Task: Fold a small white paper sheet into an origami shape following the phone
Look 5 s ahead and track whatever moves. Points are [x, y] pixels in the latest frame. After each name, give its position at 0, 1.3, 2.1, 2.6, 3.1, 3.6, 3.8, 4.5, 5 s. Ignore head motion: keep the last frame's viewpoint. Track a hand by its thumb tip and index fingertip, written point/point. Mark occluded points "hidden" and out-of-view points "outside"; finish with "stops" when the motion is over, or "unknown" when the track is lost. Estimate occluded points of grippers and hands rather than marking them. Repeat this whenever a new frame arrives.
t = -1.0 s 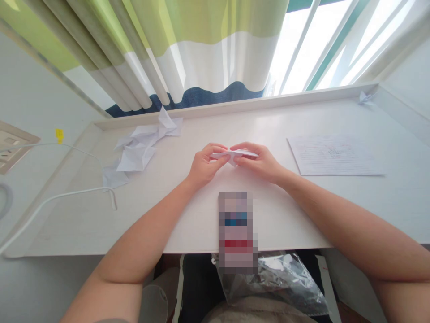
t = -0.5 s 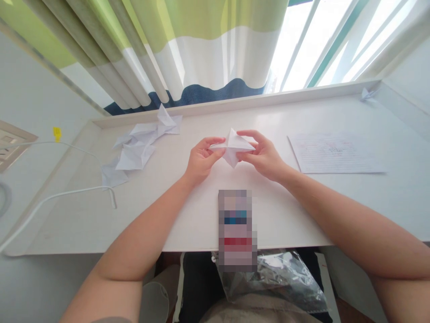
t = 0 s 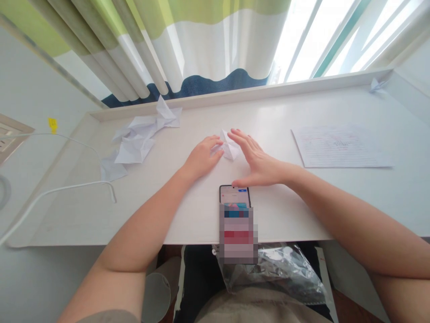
right hand: [231, 187]/[224, 134] [237, 210]/[208, 164] [236, 210]/[208, 164] [235, 209]/[208, 166] [234, 202]/[210, 162] [232, 173]/[221, 149] [240, 153]/[232, 146] [237, 152]/[233, 142] [240, 148]/[233, 146]

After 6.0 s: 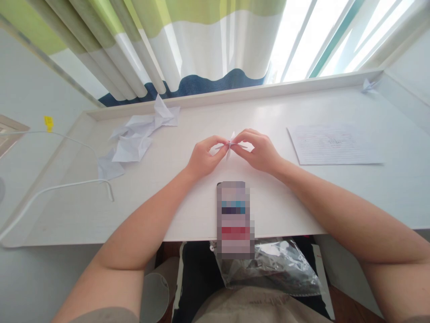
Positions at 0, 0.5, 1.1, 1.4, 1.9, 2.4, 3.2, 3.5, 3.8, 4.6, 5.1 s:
white folded origami paper: [230, 144] [230, 146] [231, 146] [230, 146] [231, 146] [231, 145] [229, 145] [231, 141] [232, 141] [229, 141] [231, 136]
left hand: [229, 146]/[229, 147] [230, 147]/[230, 148] [230, 148]/[231, 148] [231, 147]/[230, 148] [234, 150]/[230, 148] [232, 146]/[228, 147] [228, 142]/[226, 143] [228, 141]/[227, 139] [230, 144]/[228, 140] [224, 138]/[210, 129] [227, 143]/[221, 132]
right hand: [233, 146]/[232, 148] [234, 147]/[233, 150] [234, 148]/[234, 150] [234, 147]/[233, 150] [234, 145]/[235, 148] [233, 145]/[233, 142] [235, 143]/[239, 146] [235, 133]/[238, 134] [234, 140]/[238, 130] [234, 149]/[234, 126] [237, 138]/[243, 131]

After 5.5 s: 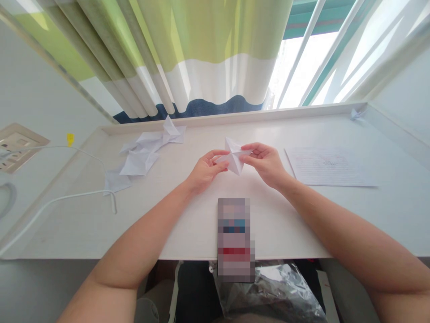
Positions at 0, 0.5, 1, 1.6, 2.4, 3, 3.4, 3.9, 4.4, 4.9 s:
white folded origami paper: [233, 156] [231, 156] [228, 155] [221, 153] [228, 156] [231, 157] [230, 158] [229, 158] [230, 160] [232, 160]
left hand: [232, 163]/[230, 154] [228, 160]/[225, 151] [226, 161]/[223, 153] [222, 160]/[219, 152] [224, 160]/[222, 152] [227, 164]/[226, 155] [227, 162]/[225, 155] [229, 161]/[224, 154] [232, 163]/[227, 158] [233, 164]/[231, 161]
right hand: [238, 158]/[241, 151] [238, 156]/[239, 152] [235, 167]/[236, 147] [230, 195]/[218, 162] [236, 172]/[236, 148] [242, 159]/[239, 155] [240, 160]/[237, 157] [235, 164]/[234, 155] [234, 164]/[231, 158] [234, 164]/[231, 161]

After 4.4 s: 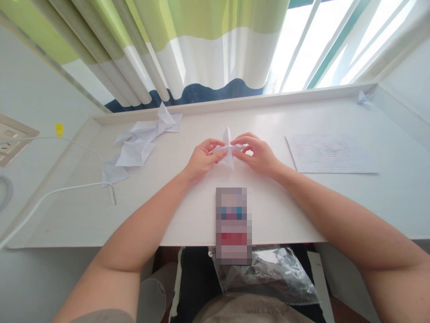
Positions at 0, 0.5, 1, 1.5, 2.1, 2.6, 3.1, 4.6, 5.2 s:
left hand: [230, 152]/[225, 146] [232, 153]/[230, 150] [231, 153]/[227, 149] [231, 153]/[228, 148] [232, 153]/[228, 151] stops
right hand: [232, 153]/[229, 147] [232, 153]/[230, 150] [231, 154]/[230, 151] [231, 152]/[232, 152] [230, 155]/[231, 155] stops

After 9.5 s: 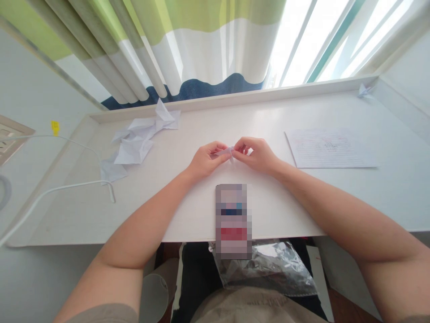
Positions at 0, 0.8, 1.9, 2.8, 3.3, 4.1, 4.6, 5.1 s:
white folded origami paper: [229, 153] [229, 152] [232, 153] [225, 149] [225, 145] [227, 143] stops
left hand: [234, 155]/[228, 153] [234, 156]/[228, 154] [227, 155]/[226, 154] [222, 153]/[220, 150] [220, 147]/[215, 146] [224, 145]/[216, 145] stops
right hand: [230, 152]/[235, 155] [231, 153]/[236, 155] [230, 168]/[225, 148] [227, 207]/[206, 160] [226, 211]/[202, 163] [234, 147]/[234, 131] [233, 155]/[231, 136] [237, 141]/[236, 127]

